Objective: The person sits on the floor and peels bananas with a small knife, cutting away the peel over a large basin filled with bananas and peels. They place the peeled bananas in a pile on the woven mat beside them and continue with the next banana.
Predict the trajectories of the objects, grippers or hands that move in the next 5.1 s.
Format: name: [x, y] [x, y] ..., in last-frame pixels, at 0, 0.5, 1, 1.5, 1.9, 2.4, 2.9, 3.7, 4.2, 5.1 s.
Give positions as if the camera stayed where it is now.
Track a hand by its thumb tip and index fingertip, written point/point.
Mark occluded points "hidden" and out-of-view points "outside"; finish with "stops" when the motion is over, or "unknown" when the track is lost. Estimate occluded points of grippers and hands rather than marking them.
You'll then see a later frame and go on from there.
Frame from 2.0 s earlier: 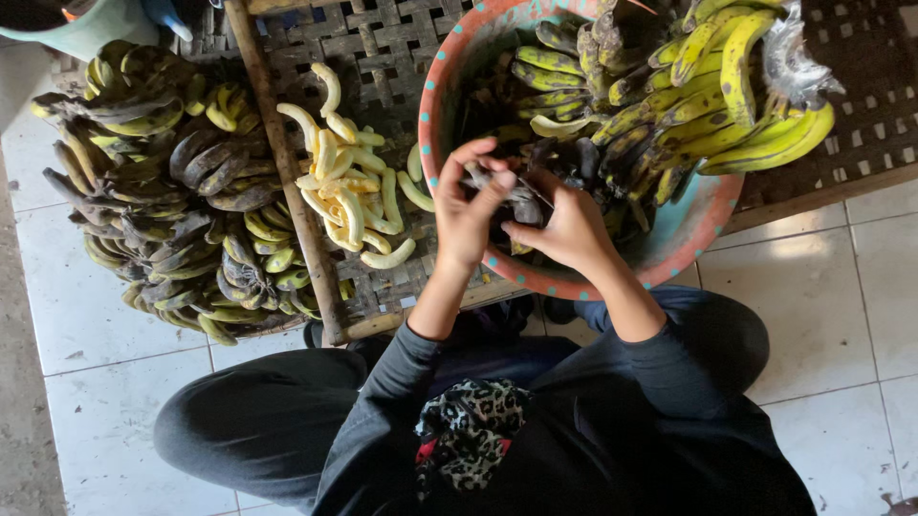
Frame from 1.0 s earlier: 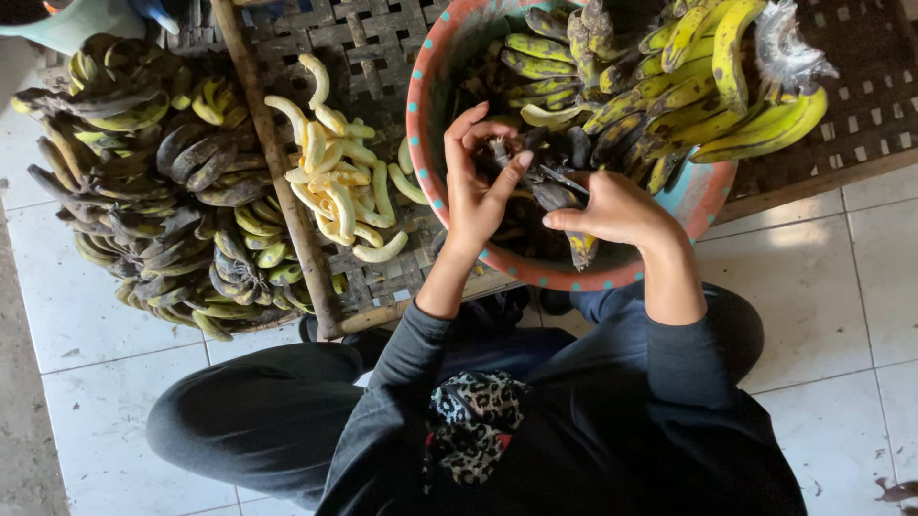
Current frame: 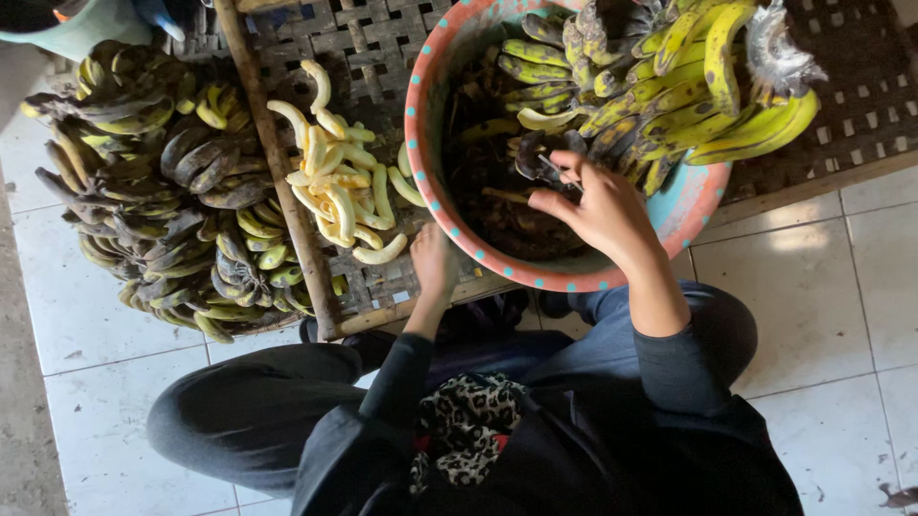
small knife with teal handle: [556, 168] [490, 203] [513, 212] [509, 210] [520, 207] [520, 192] [520, 178] [543, 194] [569, 177] [609, 137]
small dark-skinned banana: hidden [447, 206] [475, 197] [481, 205] [483, 204] [485, 235] [466, 183] [478, 188] [407, 194] hidden
banana peel with pale inside: hidden hidden hidden hidden hidden hidden hidden [509, 189] [514, 155] [472, 91]
left hand: [450, 231]/[446, 216] [459, 214]/[438, 180] [445, 179]/[469, 167] [480, 187]/[494, 184] [476, 189]/[493, 180] [484, 261]/[496, 246] [472, 205]/[466, 180] [491, 193]/[460, 171] [408, 194]/[399, 170] [533, 202]/[544, 183]
right hand: [532, 195]/[558, 153] [497, 218]/[498, 164] [517, 223]/[518, 186] [518, 220]/[523, 180] [512, 215]/[523, 187] [559, 163]/[562, 149] [488, 192]/[492, 186] [520, 174]/[511, 187] [542, 145]/[539, 151] [617, 145]/[620, 121]

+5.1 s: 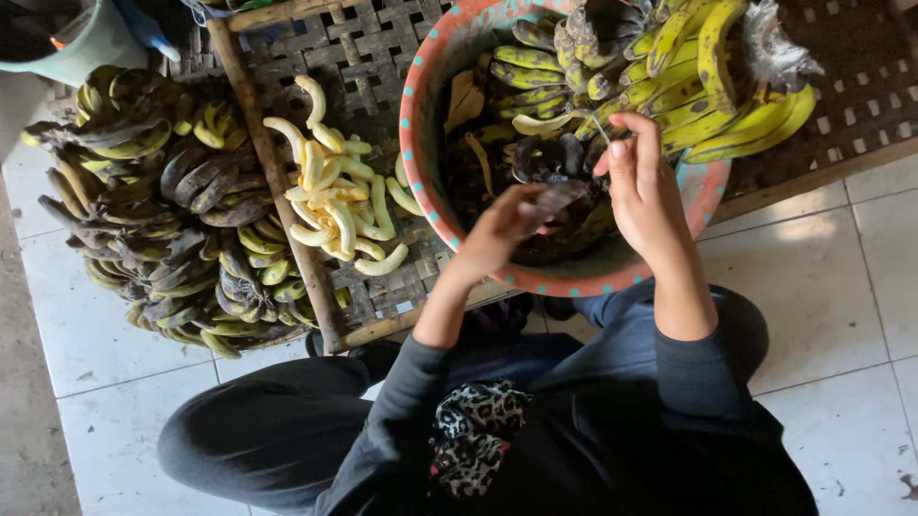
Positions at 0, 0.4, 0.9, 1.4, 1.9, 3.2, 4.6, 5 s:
small knife with teal handle: [605, 139] [569, 160] [524, 187] [577, 197] [543, 194] [569, 203] hidden hidden
dark banana with yellow tip: [552, 201] [508, 203] [507, 210] [449, 247] [469, 179] [526, 192] [396, 236] [396, 236]
dark-skinned banana: hidden hidden hidden hidden hidden hidden [506, 218] [525, 202]
left hand: [531, 206]/[542, 187] [475, 192]/[514, 184] [516, 212]/[513, 191] [490, 254]/[474, 213] [474, 190]/[466, 157] [531, 192]/[516, 161] [504, 180]/[519, 178] [531, 205]/[533, 191]
right hand: [613, 147]/[615, 122] [551, 199]/[554, 161] [539, 197]/[549, 180] [572, 155]/[565, 176] [505, 190]/[514, 177] [572, 149]/[557, 162] [523, 255]/[522, 222] [556, 202]/[549, 172]

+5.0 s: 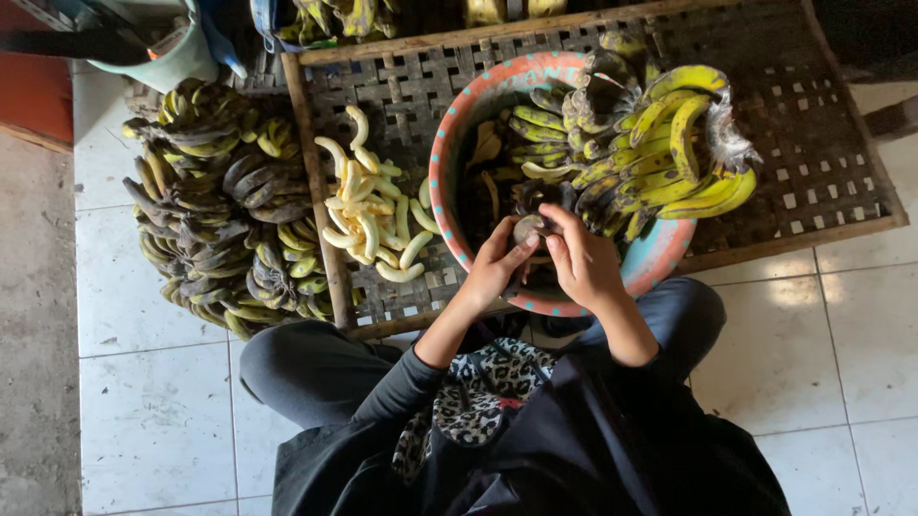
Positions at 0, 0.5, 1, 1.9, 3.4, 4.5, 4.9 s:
small knife with teal handle: hidden [514, 214] [555, 239] [577, 257] [547, 268] hidden hidden
dark-skinned banana: [528, 234] [510, 230] [512, 226] [419, 194] [500, 232] [405, 242] [405, 242]
left hand: [533, 237]/[536, 225] [512, 243]/[504, 214] [514, 236]/[505, 214] [409, 195]/[400, 168] [507, 228]/[498, 186] [522, 232]/[518, 214] [519, 234]/[523, 227]
right hand: [553, 236]/[550, 211] [529, 218]/[531, 218] [554, 186]/[531, 204] [577, 210]/[573, 251] [569, 195]/[553, 192] [528, 234]/[539, 250] [534, 239]/[529, 209]

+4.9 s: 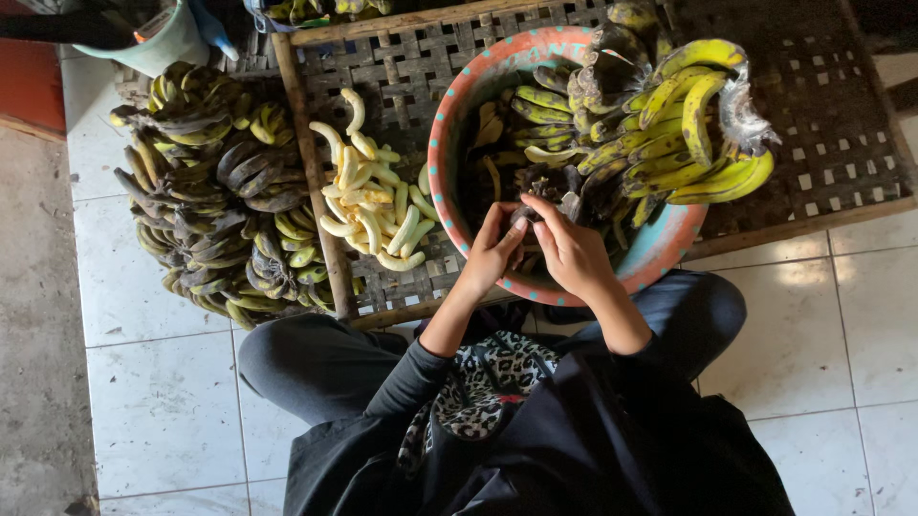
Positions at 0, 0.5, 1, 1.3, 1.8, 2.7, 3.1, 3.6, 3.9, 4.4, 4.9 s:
small knife with teal handle: hidden hidden [590, 222] [568, 218] [565, 222] [560, 228] [565, 228] [572, 227] [626, 198] [730, 143] [756, 120]
short overripe dark banana: [522, 218] [518, 207] [485, 189] [456, 168] [509, 207] [490, 201] [490, 212] [421, 239] [370, 220] hidden hidden
banana peel with pale inside: hidden hidden hidden hidden hidden [515, 194] [511, 212] [515, 217] hidden hidden hidden
left hand: [521, 220]/[525, 213] [531, 229]/[516, 193] [506, 199]/[494, 166] [452, 180]/[439, 147] [502, 211]/[504, 197] [494, 207]/[502, 196] [497, 210]/[507, 205] [438, 256]/[435, 231] [405, 237]/[370, 208] [452, 223]/[445, 200] [480, 244]/[477, 218]
right hand: [537, 225]/[531, 195] [536, 193]/[537, 190] [604, 176]/[575, 194] [566, 234]/[568, 226] [536, 206]/[538, 205] [537, 211]/[533, 212] [523, 218]/[523, 218] [543, 211]/[544, 212] [671, 121]/[707, 109] [746, 72]/[736, 91] [697, 120]/[693, 94]

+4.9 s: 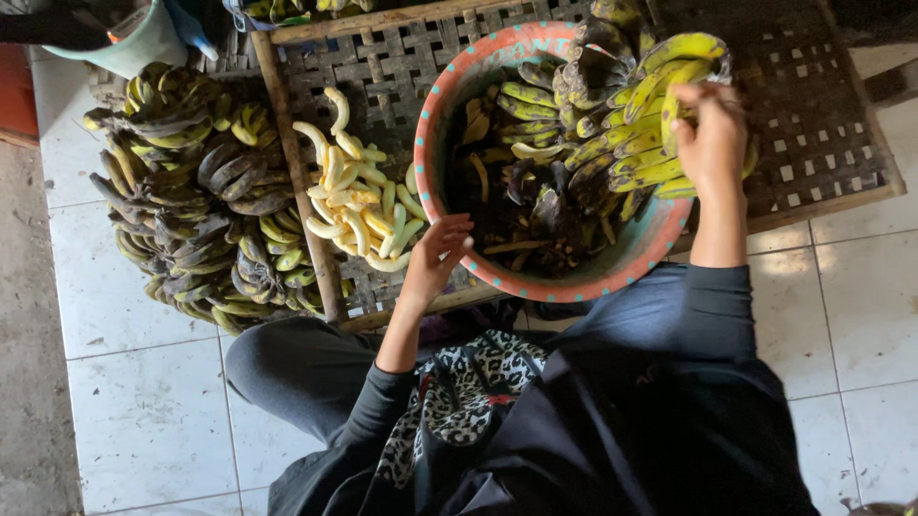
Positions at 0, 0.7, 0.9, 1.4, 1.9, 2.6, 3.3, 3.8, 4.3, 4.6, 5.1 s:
small knife with teal handle: [738, 114] [776, 79] [787, 69] hidden hidden hidden hidden [710, 161] [719, 202] [717, 215] [562, 225]
large bunch of yellow bananas: [667, 120] [676, 123] [680, 120] [675, 123] [656, 138] [605, 214] [587, 211] [605, 193] stops
left hand: [470, 243]/[466, 216] [468, 251]/[467, 225] [469, 249]/[469, 225] [468, 256]/[469, 231] [462, 253]/[466, 235] [535, 266]/[530, 239] [566, 291]/[545, 236] [591, 261]/[598, 220] [590, 219]/[584, 193] [612, 132]/[610, 129] [527, 181]/[549, 177]
right hand: [681, 114]/[677, 88] [727, 32]/[714, 3] [765, 0]/outside [686, 107]/[726, 87] [700, 139]/[735, 133] [780, 198]/[790, 175] [588, 204]/[612, 198] [675, 175]/[711, 137] [751, 170]/[743, 165] [711, 192]/[709, 166] [568, 238]/[583, 197]

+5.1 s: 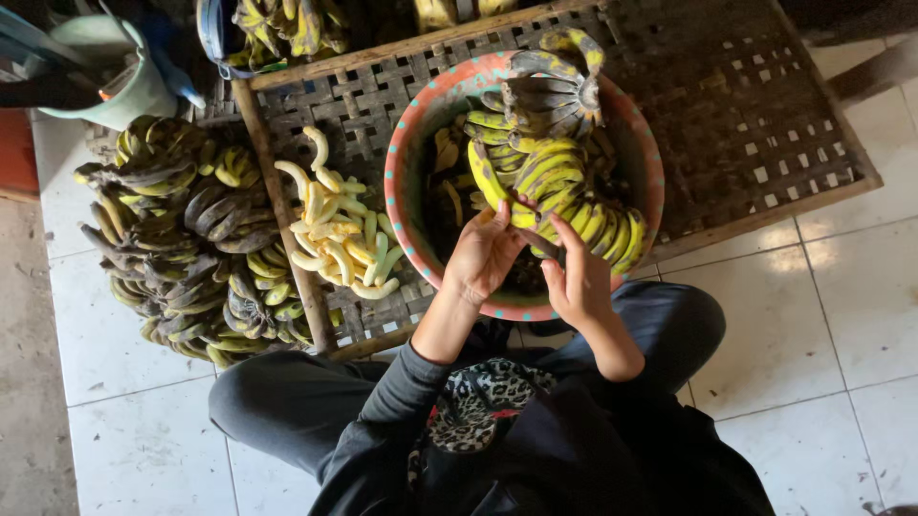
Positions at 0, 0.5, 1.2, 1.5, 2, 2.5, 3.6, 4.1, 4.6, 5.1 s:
small knife with teal handle: [539, 242] [500, 254] [514, 241] [521, 235] [537, 233] [586, 240] [558, 227] [498, 261] [468, 283] [521, 222]
yellow-green banana: [492, 186] [490, 202] [477, 248] [485, 257] [486, 261] [417, 220] [419, 256] [450, 249] [434, 251] [424, 249]
left hand: [502, 202]/[524, 197] [494, 228]/[513, 212] [469, 237]/[484, 225] [484, 246]/[496, 223] [489, 254]/[490, 224] [398, 215]/[408, 197] [425, 262]/[412, 239] [420, 236]/[441, 223] [414, 247]/[427, 227] [425, 264]/[417, 235]
right hand: [547, 255]/[557, 214] [518, 263]/[519, 235] [558, 196]/[549, 169] [487, 236]/[489, 215] [496, 238]/[496, 230] [551, 225]/[550, 216] [552, 196]/[540, 200] [472, 263]/[470, 251] [456, 272]/[453, 261] [491, 227]/[486, 229]

